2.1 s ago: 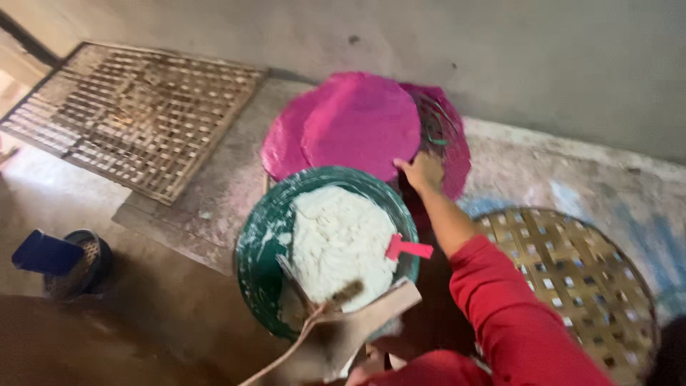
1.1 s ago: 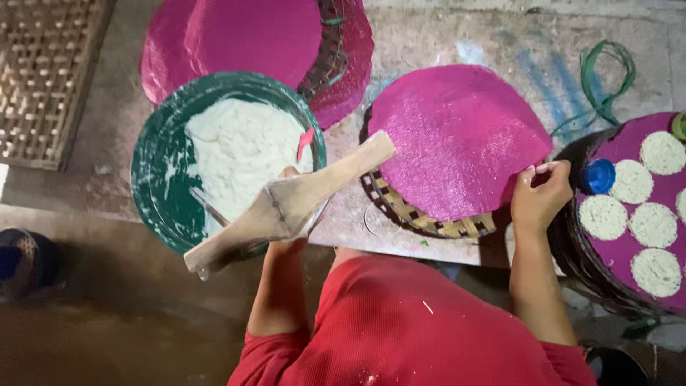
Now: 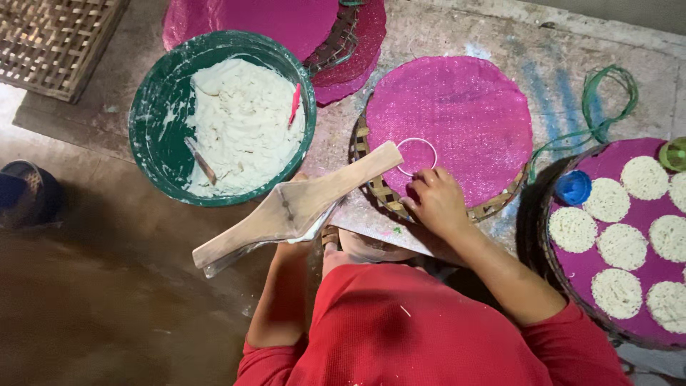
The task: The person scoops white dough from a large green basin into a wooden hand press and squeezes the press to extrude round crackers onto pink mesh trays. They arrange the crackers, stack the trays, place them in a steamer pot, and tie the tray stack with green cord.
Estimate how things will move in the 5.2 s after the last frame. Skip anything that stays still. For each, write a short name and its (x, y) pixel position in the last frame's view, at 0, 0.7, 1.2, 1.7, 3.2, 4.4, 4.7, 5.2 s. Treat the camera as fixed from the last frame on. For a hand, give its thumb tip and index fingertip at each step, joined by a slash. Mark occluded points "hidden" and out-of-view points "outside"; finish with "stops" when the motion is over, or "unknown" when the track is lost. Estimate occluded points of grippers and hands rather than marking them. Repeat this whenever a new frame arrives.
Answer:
wooden hand press with brass cylinder: (300, 223) (217, 187) (167, 226) (70, 113) (132, 129) (143, 83) (157, 81) (178, 99)
wooden press plunger with white piston: (296, 207) (208, 168) (148, 200) (144, 72) (125, 73) (124, 20) (130, 10) (191, 38)
wooden dough spatula: (200, 161) (200, 161) (200, 161) hidden (198, 146) (174, 116) (188, 85) (156, 81)
left hand: (331, 210)/(325, 190) (223, 182)/(220, 156) (182, 196)/(199, 180) (53, 122)/(114, 109) (153, 121)/(131, 105) (169, 86)/(138, 59) (166, 79)/(115, 41) (198, 101)/(174, 63)
right hand: (406, 199)/(415, 188) (281, 192)/(266, 128) (164, 175)/(170, 178) (179, 8)/(141, 24) (215, 150)/(213, 154) (208, 120)/(191, 104) (215, 101)/(204, 78) (204, 99)/(217, 91)

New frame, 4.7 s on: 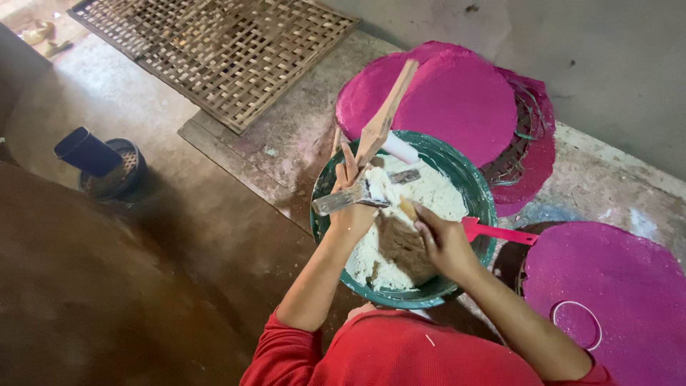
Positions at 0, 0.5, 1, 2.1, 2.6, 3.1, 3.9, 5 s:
wooden hand press with brass cylinder: (370, 189) (384, 212) (365, 209) (343, 166) (571, 341) outside (666, 382) (639, 335)
wooden press plunger with white piston: (378, 131) (423, 169) (400, 169) (364, 109) outside outside outside (663, 337)
wooden dough spatula: (403, 206) (397, 207) (390, 208) (409, 254) stops
left hand: (376, 188)/(353, 149) (401, 219)/(397, 182) (375, 221)/(372, 189) (365, 178)/(364, 164) (598, 376)/(607, 336) outside (607, 287)/(618, 276) (578, 239)/(592, 250)
right hand: (417, 225)/(413, 201) (418, 226)/(428, 220) (435, 229)/(431, 223) (421, 240)/(409, 212) outside outside outside outside

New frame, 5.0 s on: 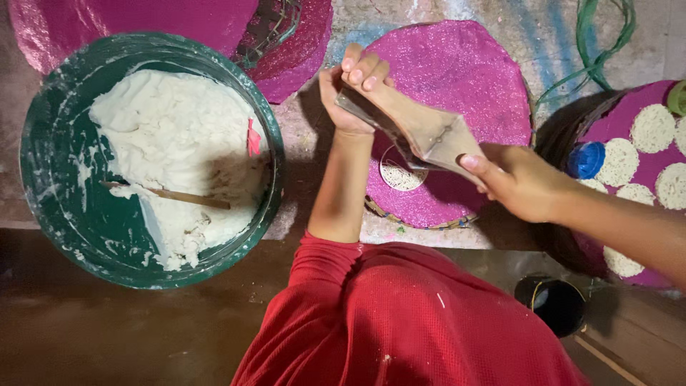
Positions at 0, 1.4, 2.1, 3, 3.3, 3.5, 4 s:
wooden hand press with brass cylinder: (416, 145) (474, 147) (602, 163) (531, 151) (436, 168) (426, 148) (424, 144)
wooden press plunger with white piston: (434, 134) (534, 153) (639, 210) (578, 166) (464, 149) (439, 127) (436, 129)
white plastic ring: (404, 168) (403, 166) (380, 125) (410, 151) stops
left hand: (328, 67)/(346, 73) (404, 194)/(395, 129) (380, 161)/(351, 81) (420, 168)/(419, 143) (340, 77)/(385, 80) (317, 73)/(343, 85) (338, 83)/(353, 94)
right hand: (469, 156)/(480, 183) (551, 213)/(511, 168) (627, 259)/(573, 206) (579, 236)/(527, 198) (491, 168)/(483, 206) (469, 141)/(488, 176) (464, 145)/(483, 162)

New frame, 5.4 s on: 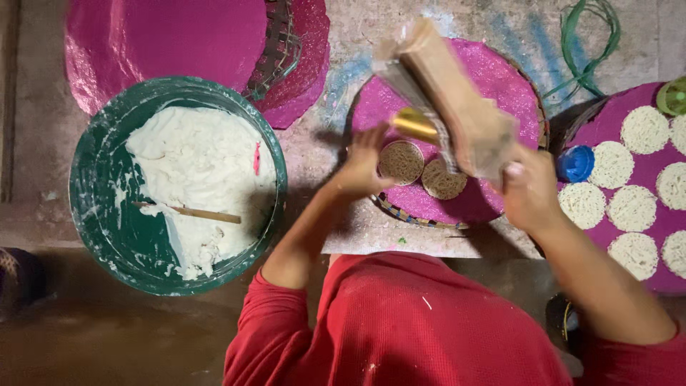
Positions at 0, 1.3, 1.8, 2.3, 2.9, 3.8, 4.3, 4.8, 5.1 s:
wooden hand press with brass cylinder: (445, 134) (208, 297) (93, 237) (75, 245) (101, 226) (91, 199) (100, 212) (132, 215) (102, 227)
wooden press plunger with white piston: (472, 118) (275, 308) (57, 169) (24, 193) (58, 161) (30, 132) (40, 131) (137, 153) (90, 161)
white plastic ring: (400, 163) (377, 90) stops
wooden dough spatula: (195, 212) (195, 212) (166, 178) (187, 189) (202, 193) (152, 205) (159, 182) (112, 209) (74, 231)
left hand: (396, 179)/(393, 111) (194, 271)/(208, 262) (126, 230)/(125, 221) (86, 221)/(40, 219) (117, 211)/(51, 195) (95, 193)/(31, 171) (87, 189)/(21, 172) (159, 213)/(144, 195) (126, 219)/(86, 199)
right hand: (511, 166)/(499, 176) (312, 299)/(321, 265) (141, 195)/(145, 162) (203, 203)/(183, 186) (209, 187)/(220, 185) (181, 215)/(153, 201) (176, 190)/(179, 172) (124, 230)/(117, 222) (112, 216)/(104, 212)

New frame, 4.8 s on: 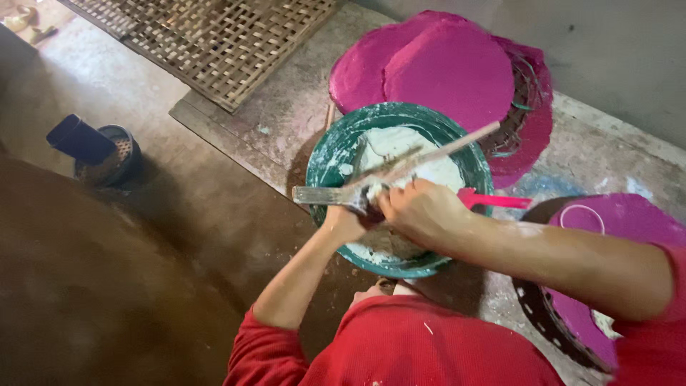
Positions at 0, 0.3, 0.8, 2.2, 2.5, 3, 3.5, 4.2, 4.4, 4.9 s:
wooden hand press with brass cylinder: (368, 197) (354, 193) (341, 172) (635, 335) (660, 316) outside outside (639, 298) (615, 278) (601, 279)
wooden press plunger with white piston: (413, 163) (391, 151) (354, 111) outside outside outside outside outside (643, 269) (615, 270)
round pink mesh sheet: (622, 241) (622, 241) (622, 241) (622, 241) (622, 241) (622, 302) (644, 289) stops
round woven bamboo tray: (613, 279) (613, 279) (613, 279) (613, 279) (613, 279) (621, 306) (636, 298) stops
white plastic ring: (582, 225) (582, 225) (582, 225) (582, 225) (582, 225) (582, 225) (557, 276) (580, 272) stops
wooden dough spatula: (397, 190) (386, 190) (375, 165) (381, 229) stops
left hand: (389, 209)/(386, 190) (373, 199)/(363, 170) (356, 171)/(347, 149) (637, 371)/(681, 337) (606, 296)/(635, 252) (525, 290)/(520, 250) (552, 298)/(554, 295) (603, 215)/(613, 207) (562, 195)/(571, 194) (538, 200)/(547, 205)
right hand: (399, 209)/(397, 200) (440, 200)/(434, 194) (411, 190)/(403, 172) outside outside/(660, 382) outside outside outside/(661, 356) (674, 299)/(653, 348) (646, 294)/(652, 352)

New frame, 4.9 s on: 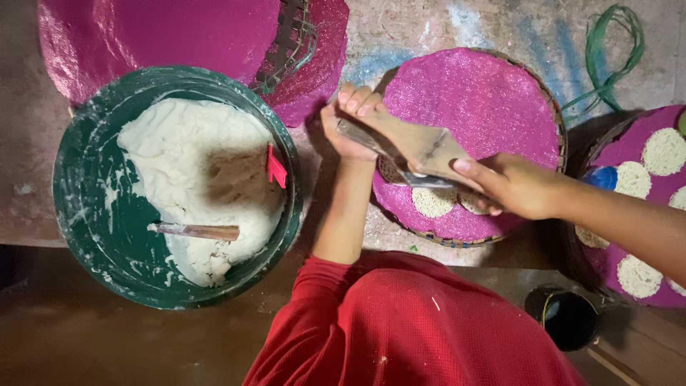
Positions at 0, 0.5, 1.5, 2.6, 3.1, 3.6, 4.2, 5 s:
wooden hand press with brass cylinder: (418, 163) (400, 149) (425, 120) (597, 188) (588, 184) (526, 153) (404, 136) (407, 137)
wooden press plunger with white piston: (427, 147) (414, 138) (468, 122) (641, 216) (630, 210) (565, 168) (414, 121) (414, 124)
white plastic ring: (398, 166) (398, 166) (398, 166) (433, 196) (426, 175) (412, 147) stops
left hand: (332, 102)/(343, 104) (314, 77)/(328, 85) (370, 83)/(377, 69) (434, 210)/(430, 153) (419, 201)/(412, 135) (415, 150)/(398, 105) (292, 83)/(333, 92) (310, 83)/(344, 96)
right hand: (456, 162)/(481, 207) (441, 157)/(452, 183) (501, 169)/(472, 180) (623, 278)/(562, 233) (619, 272)/(556, 227) (576, 226)/(523, 235) (444, 129)/(460, 152) (449, 134)/(455, 144)

